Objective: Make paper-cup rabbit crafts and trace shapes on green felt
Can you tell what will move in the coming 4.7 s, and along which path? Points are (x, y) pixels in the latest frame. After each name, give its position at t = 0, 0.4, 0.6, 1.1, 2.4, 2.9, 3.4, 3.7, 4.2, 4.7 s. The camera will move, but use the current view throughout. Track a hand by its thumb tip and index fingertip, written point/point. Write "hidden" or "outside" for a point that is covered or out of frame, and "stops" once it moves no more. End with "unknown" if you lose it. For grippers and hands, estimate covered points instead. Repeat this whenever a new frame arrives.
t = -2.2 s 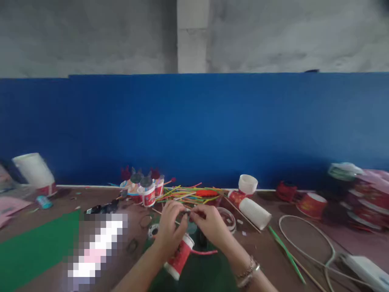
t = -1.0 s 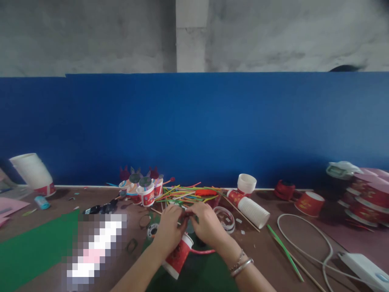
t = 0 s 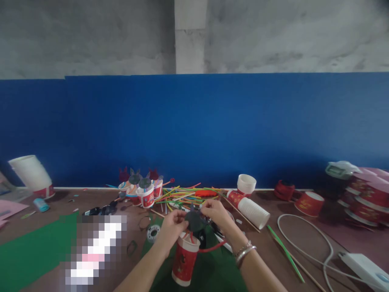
red paper cup craft with dark rabbit cutout and straws: (185, 259) (186, 259) (186, 260) (187, 259) (190, 263) (174, 247) (180, 250) (179, 252) (183, 255) (180, 248)
left hand: (188, 223)/(187, 216) (189, 223)/(187, 216) (189, 222)/(187, 216) (189, 221)/(186, 215) (191, 216)/(190, 221) (179, 206)/(180, 207) (180, 204)/(179, 207) (182, 206)/(182, 209) (185, 223)/(184, 214) (187, 220)/(187, 210)
right hand: (203, 211)/(203, 213) (202, 214)/(201, 213) (201, 213)/(200, 212) (197, 217)/(196, 208) (193, 215)/(190, 207) (196, 228)/(195, 231) (198, 234)/(193, 239) (199, 236)/(195, 242) (202, 240)/(195, 243) unknown

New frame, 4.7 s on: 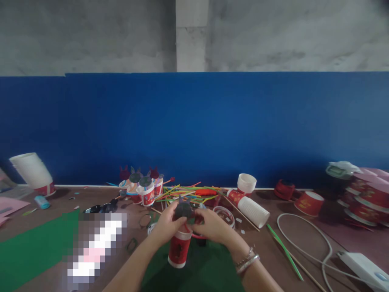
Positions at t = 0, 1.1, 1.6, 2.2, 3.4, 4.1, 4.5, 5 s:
red paper cup craft with dark rabbit cutout and straws: (180, 246) (185, 214) (184, 217) (184, 218) (185, 217) (188, 220) (188, 220) (192, 225)
left hand: (187, 218)/(188, 209) (193, 222)/(188, 208) stops

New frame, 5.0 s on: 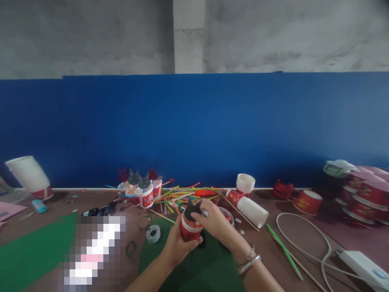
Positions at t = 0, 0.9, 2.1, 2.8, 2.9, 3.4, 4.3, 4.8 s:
red paper cup craft with dark rabbit cutout and straws: (191, 226) (174, 234) (173, 236) stops
thin white tape roll: (225, 217) (225, 217) (216, 216) (203, 224) (204, 224) (202, 225) (201, 227) (198, 233)
left hand: (201, 239)/(192, 213) (174, 231)/(167, 239) (199, 247)/(201, 239) (194, 248)/(197, 228) (193, 247)/(199, 231) (196, 250)/(200, 233) (196, 247)/(198, 236) (195, 243)/(196, 249)
right hand: (194, 213)/(195, 215) (199, 259)/(194, 256) (218, 222)/(214, 223) (204, 237)/(201, 239) (204, 237)/(201, 238) (204, 238)/(200, 237) (204, 240)/(199, 241) (199, 244)/(196, 253)

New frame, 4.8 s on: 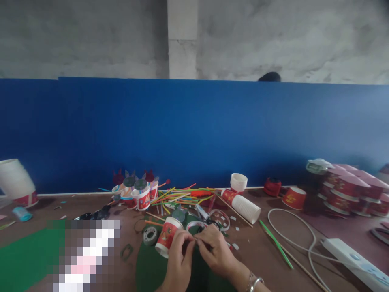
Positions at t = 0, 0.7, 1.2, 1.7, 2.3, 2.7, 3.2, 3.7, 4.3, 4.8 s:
thin white tape roll: (196, 230) (213, 218) stops
left hand: (193, 240)/(195, 246) (182, 229)/(194, 232) (185, 233)/(196, 229) (184, 233)/(184, 220) (185, 235)/(181, 220) (195, 237)/(194, 237) (192, 236)/(194, 247) (194, 237)/(194, 246) (194, 240)/(196, 248) (193, 236)/(192, 245)
right hand: (197, 241)/(194, 250) (209, 223)/(206, 225) (201, 229)/(203, 234) (200, 249)/(195, 251) (199, 243)/(194, 236) (196, 236)/(200, 241) (196, 237)/(200, 244) (198, 235)/(196, 237) (197, 236)/(196, 242) (208, 234)/(200, 226)

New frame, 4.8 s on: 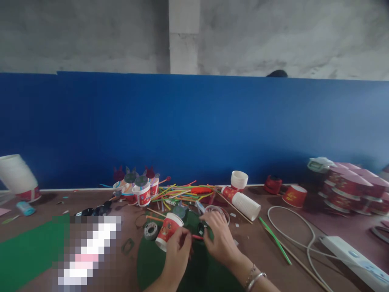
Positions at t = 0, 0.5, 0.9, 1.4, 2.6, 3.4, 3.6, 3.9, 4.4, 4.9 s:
red paper cup craft with dark rabbit cutout and straws: (169, 232) (169, 232) (169, 232) (169, 233) (164, 241) (167, 241) stops
left hand: (193, 232)/(192, 241) (193, 231)/(193, 239) (195, 232)/(194, 240) (196, 243)/(202, 238) (189, 233)/(193, 235) (192, 237)/(196, 240) (193, 236)/(197, 240) (193, 236)/(197, 239) (193, 237)/(197, 241) (193, 239)/(196, 241)
right hand: (208, 230)/(200, 222) (197, 228)/(198, 237) (196, 231)/(197, 234) (204, 217)/(205, 220) (200, 221)/(201, 227) (198, 223)/(200, 228) stops

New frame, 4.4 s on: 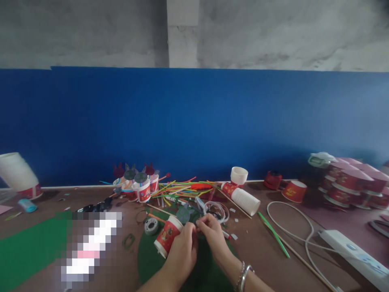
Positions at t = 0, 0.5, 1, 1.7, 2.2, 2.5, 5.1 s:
red paper cup craft with dark rabbit cutout and straws: (168, 236) (168, 236) (169, 236) (177, 227) (175, 225) (185, 225) (183, 226)
left hand: (193, 232)/(196, 236) (193, 234)/(196, 236) (194, 235)/(197, 238) (185, 229)/(185, 228) (178, 232)/(173, 226) (187, 232)/(179, 218) (188, 234)/(179, 221)
right hand: (197, 221)/(201, 225) (197, 221)/(201, 226) (198, 221)/(203, 218) (196, 219)/(200, 227) (201, 214)/(198, 217) (204, 203)/(202, 208) (196, 200)/(191, 193)

